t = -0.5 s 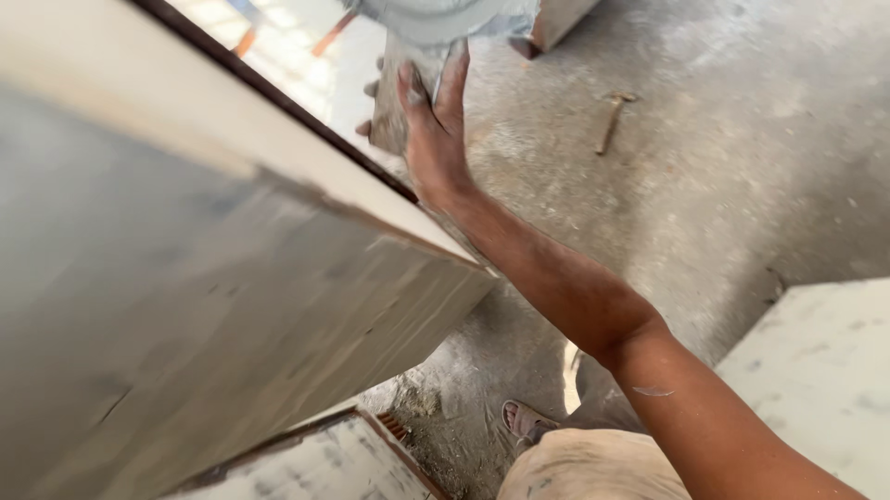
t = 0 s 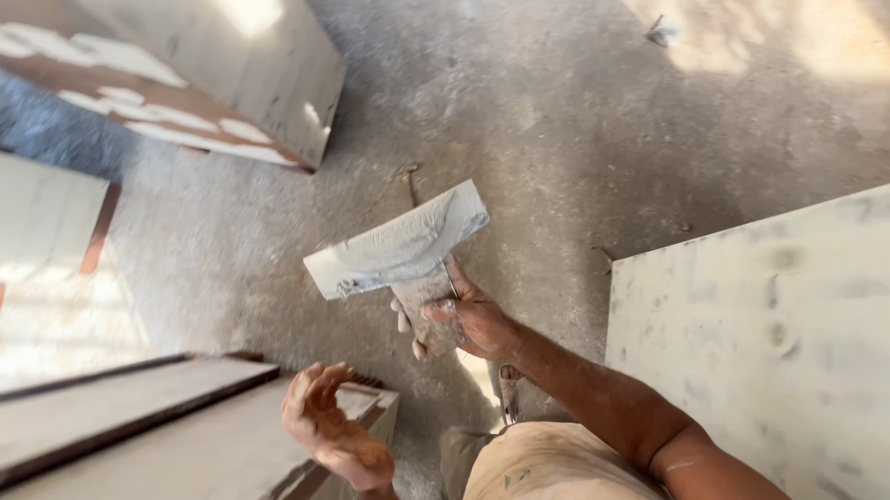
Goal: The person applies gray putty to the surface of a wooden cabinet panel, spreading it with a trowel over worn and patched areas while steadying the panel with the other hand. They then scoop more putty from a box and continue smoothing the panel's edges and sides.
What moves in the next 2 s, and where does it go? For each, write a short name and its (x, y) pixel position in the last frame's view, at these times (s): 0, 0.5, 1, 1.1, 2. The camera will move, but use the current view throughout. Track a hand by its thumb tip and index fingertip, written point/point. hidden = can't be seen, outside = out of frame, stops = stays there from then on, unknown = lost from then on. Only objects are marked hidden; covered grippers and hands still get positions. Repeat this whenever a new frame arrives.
wide putty trowel loaded with gray putty: (407, 260) (461, 144) (509, 43) (512, 41) (508, 199)
left hand: (324, 450)/(306, 372) (445, 179)/(452, 178) (514, 66)/(520, 66) (517, 65)/(520, 63) (519, 213)/(513, 210)
right hand: (429, 313)/(419, 242) (480, 175)/(484, 138) (566, 93)/(545, 75) (557, 129)/(548, 130) (596, 280)/(592, 282)

